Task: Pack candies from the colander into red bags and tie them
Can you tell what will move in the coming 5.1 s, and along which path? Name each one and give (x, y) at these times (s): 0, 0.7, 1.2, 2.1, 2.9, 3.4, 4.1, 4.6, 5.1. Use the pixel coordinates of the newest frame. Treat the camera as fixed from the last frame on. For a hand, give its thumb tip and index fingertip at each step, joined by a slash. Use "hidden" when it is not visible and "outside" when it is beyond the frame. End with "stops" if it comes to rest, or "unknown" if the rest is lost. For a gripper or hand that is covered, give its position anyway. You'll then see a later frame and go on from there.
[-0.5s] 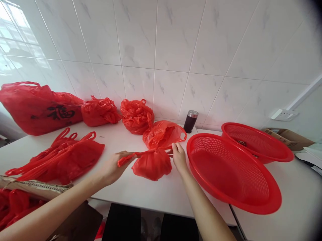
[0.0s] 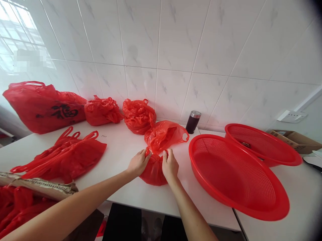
red plastic bag of candies: (154, 170) (159, 168) (158, 166) (164, 168) outside (21, 240) outside stops
tied red plastic bag: (80, 157) (80, 157) (80, 157) (80, 157) (80, 157) (80, 157) (80, 157) (83, 156) outside
left hand: (150, 152)/(150, 156) (151, 153)/(147, 155) (144, 153)/(143, 154) (161, 162)/(159, 161) outside (36, 219)/(34, 219) (21, 157)/(24, 153) (82, 147)/(78, 146) outside
right hand: (167, 151)/(165, 154) (172, 153)/(171, 154) (178, 153)/(177, 152) (181, 151)/(180, 154) (169, 155)/(173, 156) stops

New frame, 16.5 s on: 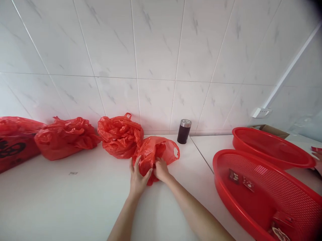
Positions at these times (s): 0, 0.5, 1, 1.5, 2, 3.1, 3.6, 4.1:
red plastic bag holding spare bags: (155, 155) (169, 171) (167, 174) (172, 153) (161, 146) (165, 149) stops
thin red plastic bag: hidden hidden hidden (176, 174) (182, 176) outside outside (169, 236)
left hand: (149, 169)/(140, 157) (147, 168)/(151, 172) (152, 171)/(154, 170) (164, 167)/(159, 153) (159, 162)/(161, 153) (161, 214)/(157, 214) (167, 226)/(164, 232) (157, 196)/(153, 198)
right hand: (152, 167)/(150, 162) (184, 165)/(182, 165) unknown

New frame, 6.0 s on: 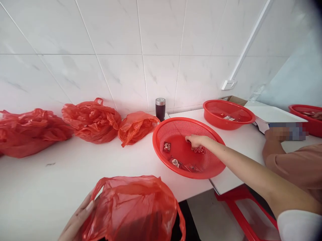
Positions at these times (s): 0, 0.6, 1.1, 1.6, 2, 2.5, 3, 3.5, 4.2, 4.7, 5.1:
thin red plastic bag: (135, 209) (140, 196) (141, 193) (142, 193) (142, 193) (131, 189) (134, 189) (134, 191) (132, 191) (124, 188) (128, 190)
handful of red wrapped candies: (194, 145) (184, 140) (168, 149) (171, 129) (139, 176) (140, 178) (139, 181) stops
handful of red wrapped candies: (180, 165) (180, 165) (180, 165) (180, 165) (180, 165) (180, 165) (180, 165) (178, 147) (161, 134) (122, 186) (122, 193)
left hand: (95, 207)/(96, 188) (98, 198)/(104, 182) (104, 196)/(107, 180) (106, 194)/(106, 179) (120, 195)/(116, 174) (101, 197)/(95, 178) (104, 201)/(92, 180) (106, 202)/(93, 183) (101, 195)/(87, 178) (90, 198)/(85, 184) (96, 193)/(97, 183)
right hand: (193, 152)/(186, 143) (183, 141)/(182, 141) (167, 158)/(164, 143) (170, 133)/(170, 130) (134, 189)/(136, 181) (151, 179)/(129, 174) (167, 145)/(167, 138) (182, 156)/(181, 151) (163, 140)/(162, 132) (143, 171)/(138, 171) (139, 195)/(124, 188)

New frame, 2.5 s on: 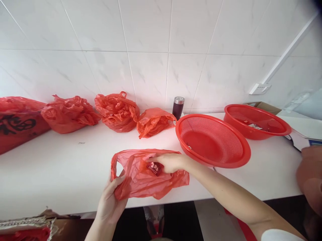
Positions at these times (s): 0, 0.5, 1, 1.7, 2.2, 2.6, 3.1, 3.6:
thin red plastic bag: (147, 175) (150, 176) (150, 177) (149, 177) (141, 173) (143, 176) (140, 176) (145, 177)
handful of red wrapped candies: (190, 147) (190, 147) (193, 146) (184, 129) (140, 171) (137, 177) (139, 171) hidden
left hand: (123, 176)/(118, 159) (126, 179)/(116, 160) (127, 181)/(117, 163) (125, 174)/(113, 158) (116, 174)/(111, 162) (120, 171)/(120, 163) (99, 167)/(100, 168) (96, 143)/(101, 146)
right hand: (165, 171)/(145, 162) (184, 142)/(183, 135) (197, 156)/(196, 151) (182, 137)/(181, 128) (158, 162)/(152, 161) (152, 183)/(139, 174) (173, 192)/(169, 178) (196, 141)/(180, 144)

